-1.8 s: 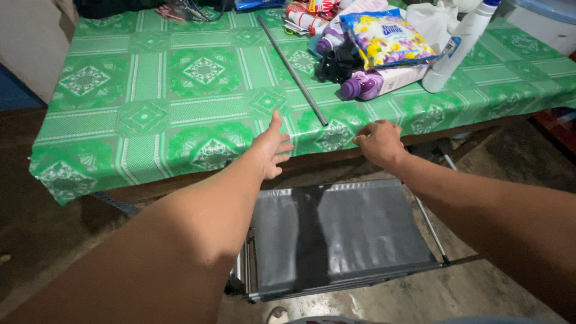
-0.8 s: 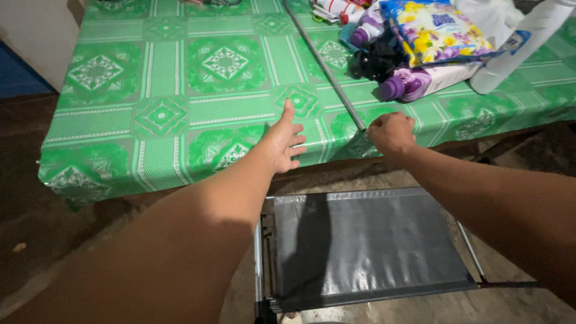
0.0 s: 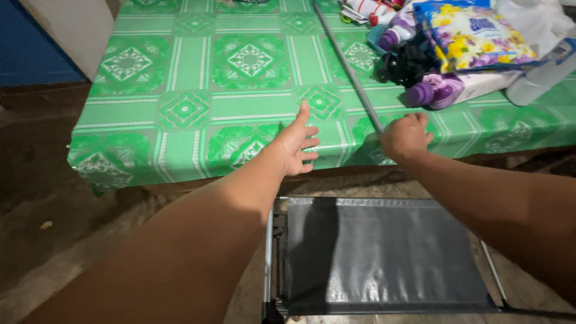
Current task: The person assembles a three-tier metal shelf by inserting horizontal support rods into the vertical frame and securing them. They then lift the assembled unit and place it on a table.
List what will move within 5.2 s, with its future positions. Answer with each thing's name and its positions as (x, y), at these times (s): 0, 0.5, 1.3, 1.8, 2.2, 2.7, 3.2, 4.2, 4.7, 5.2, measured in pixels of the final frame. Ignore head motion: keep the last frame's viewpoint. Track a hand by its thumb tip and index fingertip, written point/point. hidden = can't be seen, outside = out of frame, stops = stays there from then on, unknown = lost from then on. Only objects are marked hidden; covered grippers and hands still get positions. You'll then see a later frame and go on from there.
long silver metal rod: (346, 67) (357, 89) (353, 134) (337, 153) (369, 180) (385, 216) (397, 237) (386, 251) (380, 263) (395, 279)
left hand: (304, 103)/(317, 132) (344, 116)/(347, 145) (381, 146)/(362, 158) (373, 165)/(367, 168) (401, 195)/(398, 189) (407, 211)/(400, 206) (389, 210)/(388, 207) (342, 205)/(349, 208) (329, 211)/(338, 215) (322, 224)/(330, 223)
right hand: (386, 136)/(393, 132) (402, 165)/(404, 164) (440, 221)/(429, 210) (462, 250)/(453, 248) (453, 254)/(448, 246) (467, 267)/(467, 258) (469, 274)/(467, 257) (436, 269)/(436, 253) (418, 276)/(416, 262) (409, 281)/(409, 264)

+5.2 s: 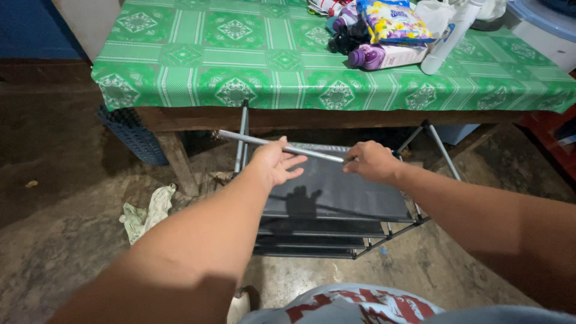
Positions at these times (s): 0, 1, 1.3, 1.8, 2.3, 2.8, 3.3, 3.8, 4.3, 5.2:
long silver metal rod: (331, 157) (349, 167) (351, 168) (355, 169) (363, 174) (369, 179) (372, 180) (369, 182) (365, 190) (366, 189)
left hand: (285, 138)/(292, 143) (261, 148)/(265, 151) (248, 148)/(253, 149) (249, 153)/(249, 148) (234, 152)/(235, 147) (229, 154)/(225, 150) (238, 166)/(234, 164) (236, 175)/(235, 182) (238, 179)/(235, 185) (243, 188)/(239, 190)
right hand: (344, 171)/(347, 164) (334, 172)/(336, 171) (331, 174)/(334, 171) (329, 175)/(330, 173) (330, 180)/(330, 175) (331, 188)/(332, 182) (333, 189)/(333, 186) (329, 193)/(331, 188) (328, 198)/(329, 194) (324, 197)/(328, 197)

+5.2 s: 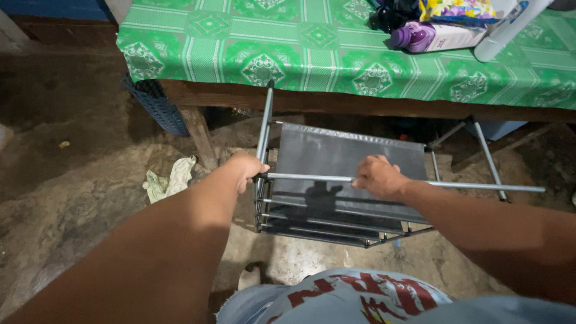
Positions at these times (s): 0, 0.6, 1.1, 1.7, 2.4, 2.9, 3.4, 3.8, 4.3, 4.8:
long silver metal rod: (401, 182) (403, 188) (409, 183) (420, 183) (426, 187) (431, 184) (417, 181) (399, 175) (398, 167) (384, 168)
left hand: (268, 167)/(263, 168) (271, 161)/(265, 165) (269, 171)/(261, 164) (274, 182)/(279, 172) (303, 183)/(305, 177) (326, 179)/(320, 178) (320, 178)/(312, 176) (322, 170)/(308, 167) (333, 163)/(330, 161) (326, 163)/(320, 164)
right hand: (353, 185)/(357, 185) (352, 186)/(357, 185) (351, 184)/(355, 182) (350, 184)/(355, 182) (355, 189)/(362, 187) (350, 183)/(353, 182) (355, 179)/(358, 178) (355, 178)/(357, 168) (344, 162)/(345, 160) (353, 166)/(354, 164)

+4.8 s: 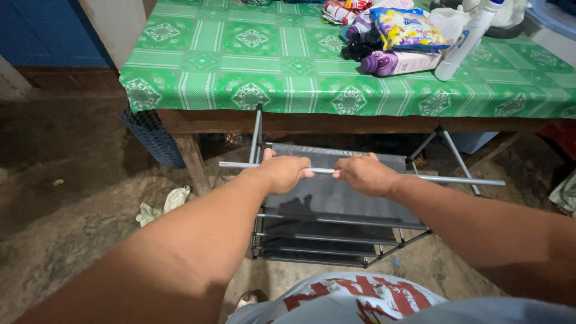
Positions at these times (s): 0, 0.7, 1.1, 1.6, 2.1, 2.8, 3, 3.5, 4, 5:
long silver metal rod: (362, 174) (358, 170) (363, 175) (364, 177) (363, 178) (370, 177) (371, 176) (364, 177) (365, 176) (336, 146)
left hand: (310, 173)/(305, 176) (310, 172)/(306, 174) (309, 177)/(306, 174) (305, 176)/(302, 170) (296, 173)/(292, 168) (292, 172)/(287, 163) (293, 171)/(288, 164) (304, 173)/(300, 170) (302, 173)/(299, 168) (310, 154)/(304, 144)
right hand: (335, 174)/(337, 174) (338, 174)/(335, 168) (342, 184)/(339, 173) (346, 182)/(343, 173) (344, 179)/(343, 174) (349, 187)/(356, 173) (350, 186)/(357, 175) (345, 183)/(346, 175) (349, 181)/(348, 172) (339, 152)/(338, 143)

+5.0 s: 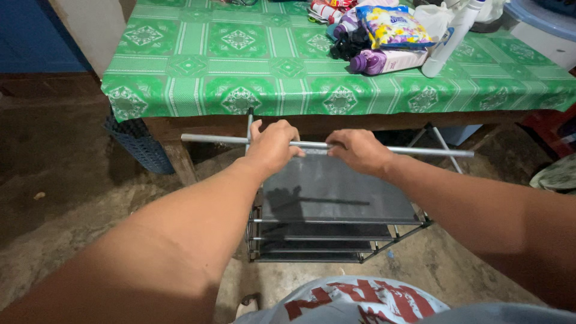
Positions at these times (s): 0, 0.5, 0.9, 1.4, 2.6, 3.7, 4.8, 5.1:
long silver metal rod: (328, 146) (322, 140) (316, 143) (326, 151) (341, 156) (359, 160) (368, 164) (368, 165)
left hand: (302, 155)/(295, 145) (296, 151)/(288, 138) (305, 149)/(299, 140) (307, 157)/(297, 148) (304, 160)/(297, 153) (292, 153)/(281, 148) (283, 153)/(270, 140) (282, 145)/(244, 105)
right hand: (330, 153)/(329, 143) (331, 147)/(328, 138) (333, 152)/(334, 142) (336, 160)/(346, 158) (338, 162)/(339, 156) (345, 164)/(350, 160) (350, 174)/(358, 162) (352, 174)/(357, 162)

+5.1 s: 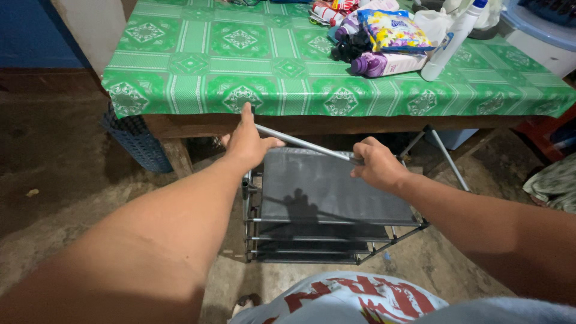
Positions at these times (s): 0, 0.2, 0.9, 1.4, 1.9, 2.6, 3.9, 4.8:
long silver metal rod: (367, 166) (369, 166) (371, 171) (376, 176) (375, 178) (376, 180) (372, 187) (370, 196)
left hand: (282, 145)/(245, 104) (284, 148)/(245, 108) (263, 138)/(257, 134) (256, 151)/(251, 150) (245, 149)/(245, 170) (241, 149)/(245, 174) (242, 153)/(247, 178) (250, 153)/(250, 172)
right hand: (352, 175)/(356, 163) (353, 174)/(357, 161) (357, 177)/(349, 162) (354, 181)/(343, 168) (352, 184)/(338, 175) (352, 187)/(338, 178) (344, 194)/(336, 185) (329, 200)/(334, 199)

